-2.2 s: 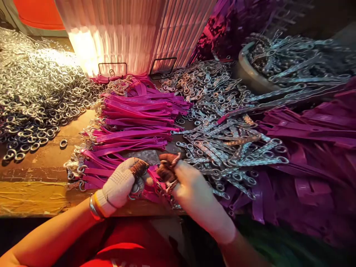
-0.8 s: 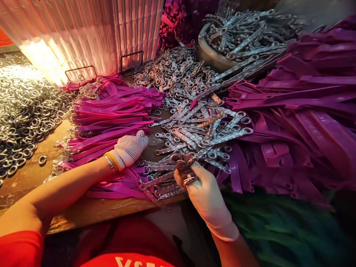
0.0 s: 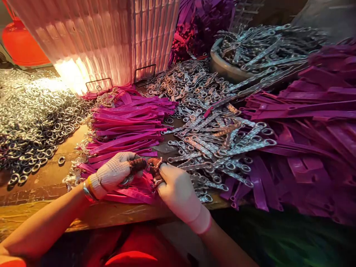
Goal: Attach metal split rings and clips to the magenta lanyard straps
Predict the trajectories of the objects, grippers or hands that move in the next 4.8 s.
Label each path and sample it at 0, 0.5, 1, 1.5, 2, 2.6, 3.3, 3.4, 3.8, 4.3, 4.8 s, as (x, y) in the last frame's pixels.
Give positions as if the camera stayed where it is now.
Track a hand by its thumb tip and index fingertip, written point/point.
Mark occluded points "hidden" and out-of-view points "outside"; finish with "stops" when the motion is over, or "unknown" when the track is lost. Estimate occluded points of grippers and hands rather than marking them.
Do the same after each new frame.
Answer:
magenta lanyard strap: (144, 172) (143, 176) (144, 181) (140, 175) (138, 168) (130, 185) (132, 185) (132, 184) (142, 183) (126, 192) hidden
patterned metal link strip: hidden hidden hidden hidden (174, 142) (148, 185) (154, 176) (152, 175) (157, 182) hidden hidden
left hand: (147, 161)/(142, 173) (147, 175)/(149, 182) (147, 178)/(144, 185) (141, 163)/(147, 163) (131, 164)/(133, 156) (139, 170)/(137, 164) (137, 169)/(138, 179) (139, 171)/(136, 181) (146, 169)/(143, 176) (157, 159)/(151, 156) (144, 170)/(138, 181)
right hand: (161, 177)/(151, 173) (165, 178)/(153, 167) (161, 186)/(159, 183) (170, 152)/(170, 152) (177, 139)/(175, 137) (153, 185)/(133, 171) (144, 169)/(143, 158) (147, 178)/(136, 161) (160, 184)/(158, 187) (168, 174)/(154, 168) (159, 183)/(153, 185)

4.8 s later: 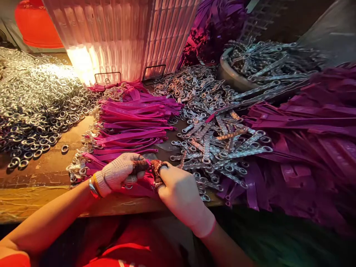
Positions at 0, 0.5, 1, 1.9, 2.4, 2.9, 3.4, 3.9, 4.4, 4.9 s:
magenta lanyard strap: (146, 166) (149, 165) (150, 165) (153, 164) (146, 164) (133, 182) hidden hidden hidden hidden
magenta lanyard strap: hidden hidden hidden hidden hidden hidden (157, 171) (149, 171) (147, 164) (148, 163)
left hand: (152, 162)/(144, 173) (152, 178)/(158, 180) (146, 179)/(154, 183) (155, 161)/(152, 173) (162, 188)/(154, 188) (155, 156)/(158, 156) (166, 162)/(156, 171) (158, 169)/(149, 180) (154, 178)/(156, 183) (152, 175)/(152, 182)
right hand: (164, 177)/(158, 178) (171, 183)/(162, 176) (168, 187)/(165, 186) (180, 174)/(162, 157) (174, 193)/(162, 188) (183, 175)/(171, 165) (180, 183)/(167, 176) (174, 190)/(164, 187) (172, 189)/(165, 181) (168, 184)/(166, 182)

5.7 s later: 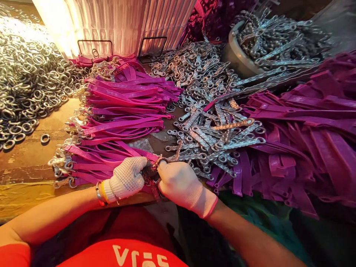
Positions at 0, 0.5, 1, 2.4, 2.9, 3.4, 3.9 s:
magenta lanyard strap: (140, 155) (145, 161) (145, 160) (145, 169) hidden hidden hidden
magenta lanyard strap: hidden hidden hidden hidden (147, 159) (140, 155) (136, 152)
patterned metal link strip: hidden (181, 144) (180, 147) (178, 161) hidden hidden hidden
left hand: (144, 171)/(148, 173) (148, 152)/(158, 154) (148, 162)/(150, 152) (152, 150)/(156, 149) (148, 144)/(152, 144) (150, 155)/(140, 168) (144, 169)/(140, 176)
right hand: (166, 175)/(161, 173) (194, 141)/(184, 138) (177, 136)/(168, 132) (173, 170)/(166, 173) (178, 169)/(161, 155) (161, 174)/(152, 173) (156, 172)/(148, 173)

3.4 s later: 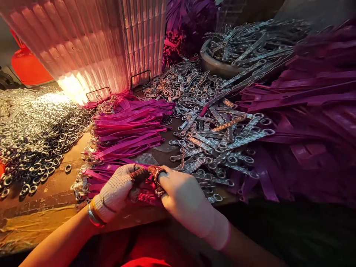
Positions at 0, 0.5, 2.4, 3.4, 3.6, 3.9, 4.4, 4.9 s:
magenta lanyard strap: (142, 171) (139, 169) (145, 176) (141, 174) (144, 172) (146, 189) hidden hidden
magenta lanyard strap: hidden hidden hidden hidden hidden hidden (148, 165) (138, 167)
left hand: (148, 169)/(142, 183) (148, 183)/(147, 191) (142, 173)/(140, 168) (145, 179)/(143, 178) (149, 181)/(145, 179) (153, 164)/(154, 164) (148, 159)/(148, 163) (150, 178)/(147, 185)
right hand: (166, 187)/(157, 187) (162, 185)/(155, 187) (202, 127)/(189, 126) (154, 182)/(148, 180) (157, 187)/(150, 187) (163, 181)/(160, 185) (174, 179)/(159, 173) (167, 181)/(164, 187)

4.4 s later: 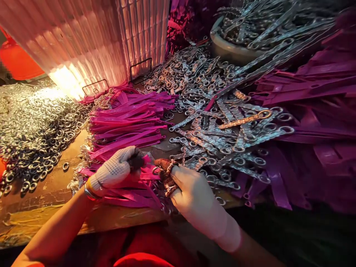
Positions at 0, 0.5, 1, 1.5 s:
magenta lanyard strap: (145, 166) (134, 168) (134, 167) (140, 168)
left hand: (144, 159)/(144, 164) (146, 181)/(143, 188) (144, 185)/(143, 192) (135, 187)/(141, 190)
right hand: (172, 181)/(156, 174) (163, 184)/(160, 190) (165, 190)/(158, 185) (165, 190)/(161, 188)

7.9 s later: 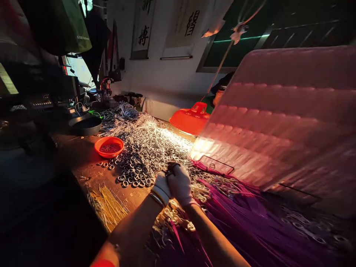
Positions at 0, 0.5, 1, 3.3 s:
handful of metal split rings: (167, 172) (172, 178) (178, 185) (153, 155)
right hand: (171, 173)/(166, 166) (181, 170)/(175, 164) (211, 194)/(204, 193) (210, 195)/(202, 189)

